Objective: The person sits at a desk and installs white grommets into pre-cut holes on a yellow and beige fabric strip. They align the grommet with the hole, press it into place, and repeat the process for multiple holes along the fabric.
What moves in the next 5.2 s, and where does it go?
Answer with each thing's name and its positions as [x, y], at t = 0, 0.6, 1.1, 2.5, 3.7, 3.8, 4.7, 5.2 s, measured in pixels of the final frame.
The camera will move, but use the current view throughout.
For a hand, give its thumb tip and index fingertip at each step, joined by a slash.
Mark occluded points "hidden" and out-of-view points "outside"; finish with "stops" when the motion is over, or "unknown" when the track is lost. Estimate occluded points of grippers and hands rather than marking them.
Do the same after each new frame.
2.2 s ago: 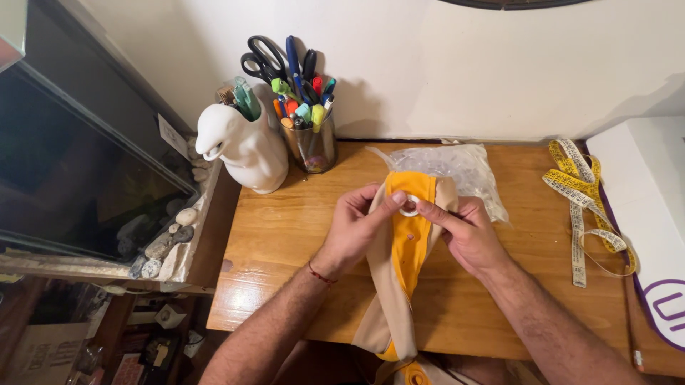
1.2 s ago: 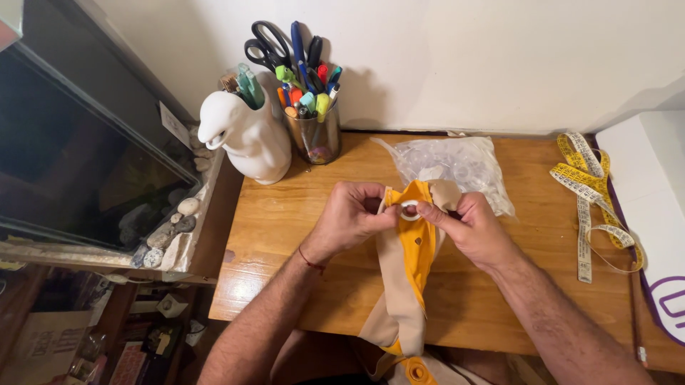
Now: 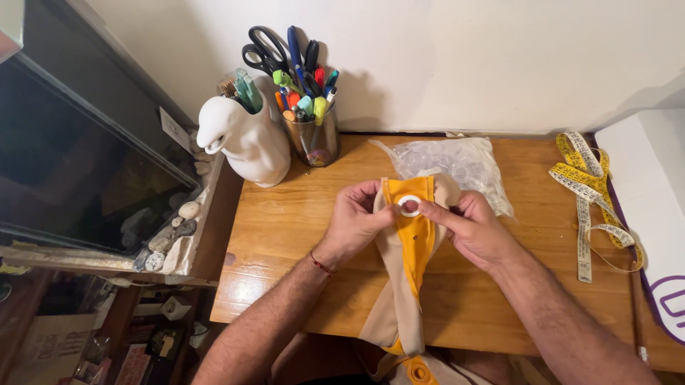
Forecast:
left hand: [405, 209]/[397, 203] [405, 217]/[398, 218] [412, 216]/[407, 215] [414, 202]/[405, 193] [403, 208]/[399, 209] [403, 206]/[398, 207] [408, 206]/[404, 205] [404, 206]/[395, 216]
right hand: [412, 206]/[415, 208] [415, 218]/[437, 220] [414, 214]/[439, 219] [414, 200]/[423, 200] [413, 202]/[425, 217] [411, 203]/[423, 217] [416, 207]/[418, 213] [416, 208]/[427, 225]

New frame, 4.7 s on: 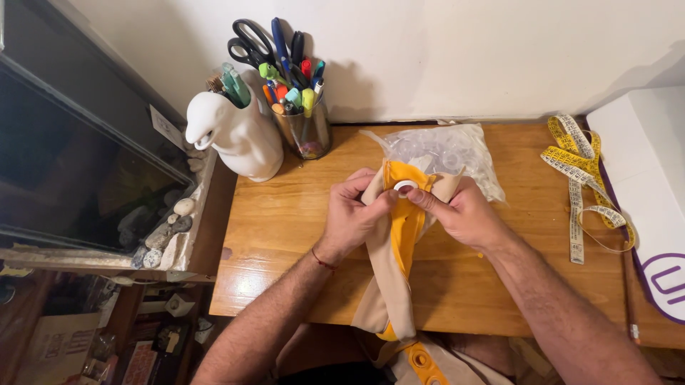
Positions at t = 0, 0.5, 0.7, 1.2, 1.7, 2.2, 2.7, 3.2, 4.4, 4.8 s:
yellow and beige fabric strip: [393, 257] [391, 256] [395, 256] [394, 257] [393, 256] [392, 257] [389, 256] [391, 254] [394, 250] [411, 255]
left hand: [398, 193]/[393, 192] [393, 192]/[385, 202] [396, 192]/[388, 203] [398, 193]/[383, 210] [399, 195]/[383, 211] [391, 192]/[378, 212] [389, 192]/[380, 210] [393, 185]/[382, 205] [393, 171]/[399, 195] [404, 183]/[398, 200]
right hand: [406, 194]/[408, 199] [405, 194]/[417, 210] [418, 197]/[428, 204] [412, 192]/[421, 196] [409, 191]/[416, 190] [414, 197]/[417, 197] [412, 189]/[437, 223] [405, 183]/[426, 211] [395, 169]/[402, 189] [412, 170]/[412, 186]

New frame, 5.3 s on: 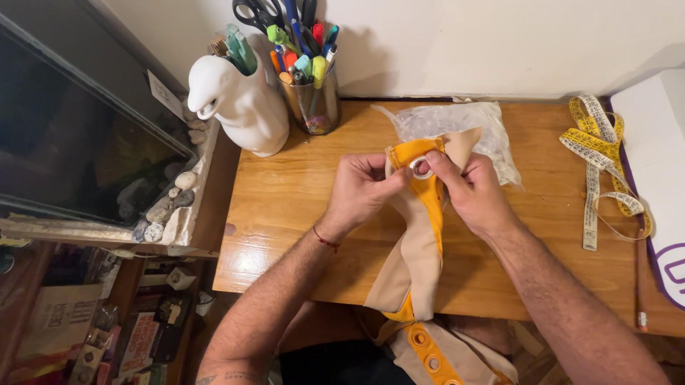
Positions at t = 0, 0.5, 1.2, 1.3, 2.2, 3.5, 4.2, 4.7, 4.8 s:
yellow and beige fabric strip: [422, 238] [420, 239] [428, 241] [430, 242] [433, 248] [428, 248] [428, 253] [409, 269] [397, 264]
white grommet ring: [422, 167] [419, 170] [419, 178] [421, 179] [424, 191] [414, 185] [415, 195] [411, 227] [405, 219]
left hand: [416, 170]/[414, 176] [411, 169]/[409, 174] [412, 178]/[403, 190] [409, 180]/[402, 191] [411, 193]/[405, 200] [403, 181]/[399, 189] [415, 187]/[413, 191] [420, 208]/[404, 224] [418, 194]/[400, 214]
right hand: [427, 153]/[424, 176] [422, 151]/[417, 169] [418, 157]/[418, 179] [418, 158]/[418, 180] [418, 174]/[425, 195] [427, 175]/[435, 184] [422, 202]/[423, 191] [414, 219]/[410, 208] [406, 214]/[408, 208]

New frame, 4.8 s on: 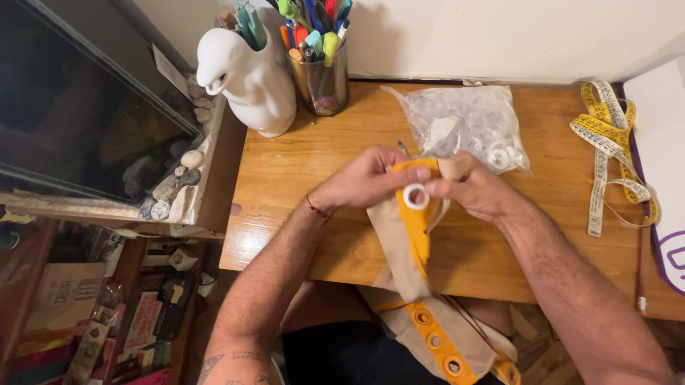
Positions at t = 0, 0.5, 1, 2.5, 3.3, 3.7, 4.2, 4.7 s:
yellow and beige fabric strip: [408, 241] [418, 223] [417, 219] [415, 221] [404, 212] [522, 188] [527, 210] [498, 214]
white grommet ring: [416, 197] [431, 160] [433, 152] [435, 152] [428, 143] [615, 94] [586, 99] [527, 115]
left hand: [431, 172]/[412, 192] [431, 173]/[421, 166] [437, 163]/[424, 160] [429, 164]/[422, 164] [419, 126]/[405, 144] [388, 122]/[386, 137] [414, 165]/[416, 154] [420, 161]/[411, 142]
right hand: [417, 192]/[419, 187] [434, 154]/[441, 152] [433, 151]/[437, 146] [429, 158]/[436, 145] [416, 169]/[420, 151] [602, 125]/[578, 85] [596, 99]/[593, 115] [546, 108]/[539, 104]

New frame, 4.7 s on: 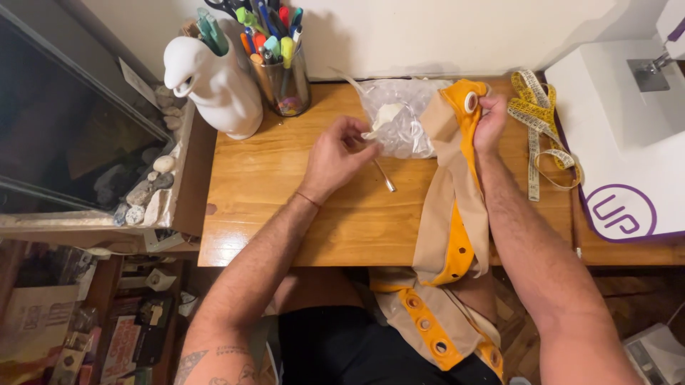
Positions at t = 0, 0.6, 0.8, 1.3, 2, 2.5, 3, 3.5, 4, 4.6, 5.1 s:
yellow and beige fabric strip: [457, 195] [458, 192] [456, 191] [459, 189] [458, 188] [457, 187] [456, 185] [479, 183] [476, 181] [398, 189] [388, 202]
white grommet ring: [471, 103] [463, 97] [461, 98] [458, 99] [457, 98] [451, 99] [446, 98] [486, 86] [460, 95] [390, 103] [384, 136]
clear plastic bag of grommets: [407, 118] [408, 117] [407, 122] [409, 121] [407, 114] [406, 113] [402, 115] [415, 128] [398, 137] stops
translucent grommet half: hidden hidden hidden hidden hidden hidden hidden hidden [349, 161] [333, 147] [321, 183]
left hand: [376, 146]/[366, 130] [381, 153]/[379, 111] [371, 157]/[371, 119] [357, 154]/[354, 148] [384, 170]/[382, 135] [404, 159]/[386, 142] [390, 165]/[375, 143] [364, 162]/[347, 152] [344, 178]/[331, 167] [337, 155]/[325, 145] [328, 190]/[318, 177]
right hand: [485, 95]/[479, 92] [500, 90]/[486, 91] [500, 89]/[485, 90] [495, 86]/[478, 90] [494, 83]/[479, 95] [486, 82]/[470, 91] [483, 80]/[465, 83] [521, 71]/[505, 75] [476, 72]/[469, 73] [419, 88]/[419, 95] [410, 110]/[410, 120]

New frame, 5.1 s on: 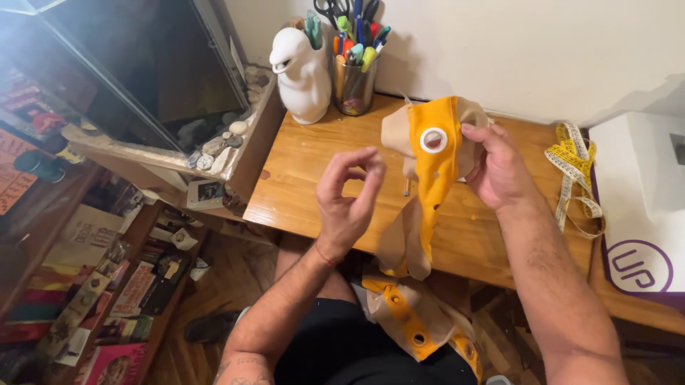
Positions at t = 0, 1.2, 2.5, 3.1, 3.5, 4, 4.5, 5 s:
yellow and beige fabric strip: [423, 198] [406, 212] [398, 226] [400, 232] [398, 239] [396, 242] stops
white grommet ring: [433, 140] [409, 151] [400, 173] [400, 183] [391, 185] [395, 185] [394, 192] [397, 195]
translucent grommet half: [378, 158] hidden [404, 203] [401, 204] [398, 205] [403, 211] [399, 215] [401, 218]
left hand: [381, 165]/[377, 152] [385, 165]/[407, 159] [396, 197]/[394, 189] [393, 208]/[392, 199] [388, 203]/[388, 195] [394, 214]/[389, 203] [385, 216]/[380, 206] [389, 217]/[381, 211]
right hand: [462, 122]/[459, 131] [429, 128]/[440, 157] [413, 188]/[414, 179] [410, 193]/[416, 188] [407, 204]/[414, 201] [409, 208]/[415, 199] [402, 216]/[413, 209] [410, 219]/[417, 211]

